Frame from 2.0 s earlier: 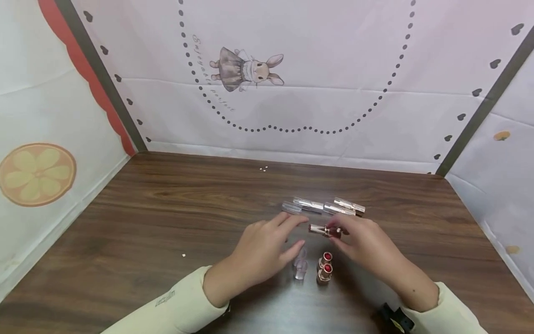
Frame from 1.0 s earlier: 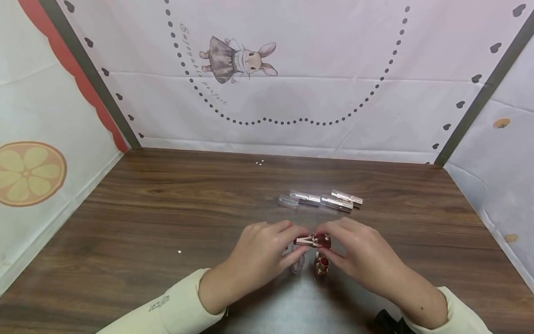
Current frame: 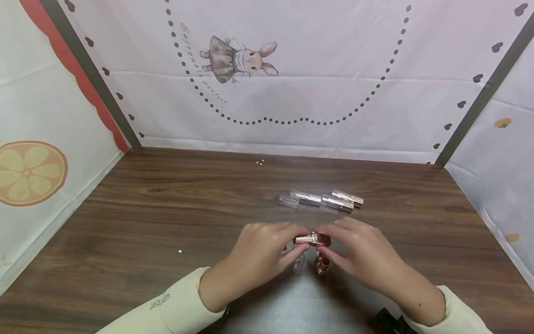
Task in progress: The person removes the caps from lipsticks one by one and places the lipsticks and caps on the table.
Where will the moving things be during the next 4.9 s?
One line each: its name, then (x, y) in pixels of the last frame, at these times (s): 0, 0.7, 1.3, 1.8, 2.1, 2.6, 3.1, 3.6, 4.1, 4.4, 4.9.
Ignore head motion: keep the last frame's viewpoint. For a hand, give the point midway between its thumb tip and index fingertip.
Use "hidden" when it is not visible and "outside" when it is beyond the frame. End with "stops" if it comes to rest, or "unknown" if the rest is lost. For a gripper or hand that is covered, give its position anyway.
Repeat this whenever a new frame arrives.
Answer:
red lipstick in rose-gold tube: (313, 239) (312, 239) (310, 242) (314, 240) (319, 232) (322, 229) (323, 230) (322, 231) (322, 229) (323, 229) (322, 233)
clear plastic lipstick cap: (289, 200) (289, 200) (289, 200) (289, 200) (289, 200) (293, 202) (294, 202) (295, 205) (292, 207) (293, 214) (294, 222)
left hand: (297, 238) (297, 238) (297, 242) (295, 240) (285, 218) (279, 202) (281, 202) (283, 204) (278, 204) (283, 215) (288, 230)
right hand: (305, 240) (305, 241) (303, 245) (307, 243) (311, 234) (315, 233) (316, 232) (315, 233) (315, 231) (315, 232) (313, 235)

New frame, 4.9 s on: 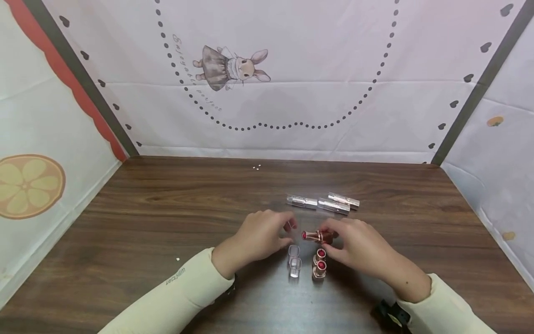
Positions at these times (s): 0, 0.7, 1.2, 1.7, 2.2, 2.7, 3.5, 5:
clear plastic lipstick cap: (290, 226) (292, 236) (292, 238) (292, 240) stops
red lipstick in rose-gold tube: (336, 206) (336, 206) (336, 206) (336, 206) (336, 206) (336, 207) (335, 214) (317, 226)
clear plastic lipstick cap: (327, 204) (327, 204) (327, 204) (327, 204) (327, 204) (327, 205) (327, 211) (306, 223)
left hand: (283, 235) (280, 242) (281, 240) (280, 240) (279, 240) (280, 242) (280, 242) (282, 215)
right hand: (308, 239) (309, 241) (312, 249) (312, 250) (317, 232) (329, 211) (330, 216) (313, 230)

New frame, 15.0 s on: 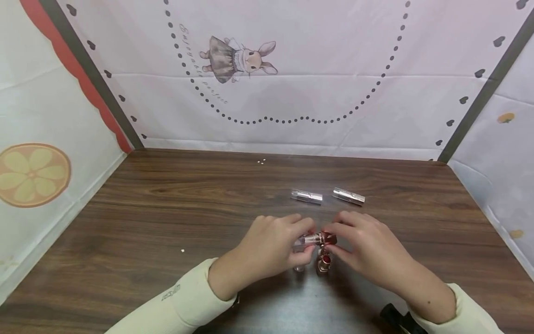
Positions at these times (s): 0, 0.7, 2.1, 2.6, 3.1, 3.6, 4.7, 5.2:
red lipstick in rose-gold tube: (321, 238) (325, 235) (333, 217) (331, 221) stops
clear plastic lipstick cap: (305, 240) (302, 240) (303, 227) stops
left hand: (299, 238) (299, 237) (300, 226) stops
right hand: (311, 241) (315, 238) (323, 221) (321, 225) stops

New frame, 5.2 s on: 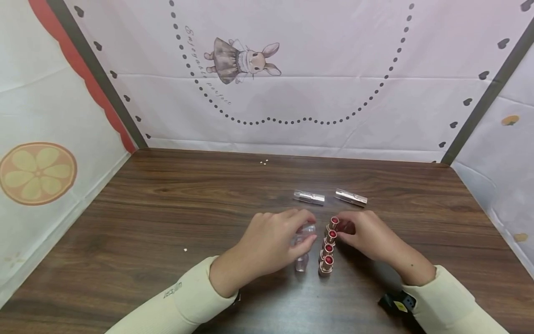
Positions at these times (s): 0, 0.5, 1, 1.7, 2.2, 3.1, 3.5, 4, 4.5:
clear plastic lipstick cap: (306, 230) (306, 230) (307, 232) (305, 230) (304, 220) (302, 210) (302, 211) (302, 216) (302, 216)
left hand: (303, 228) (303, 228) (304, 231) (304, 227) (300, 219) (300, 210) (298, 213) stops
right hand: (323, 229) (323, 228) (328, 225) (325, 224) (327, 223) (328, 222) (328, 221) (352, 203) (348, 199)

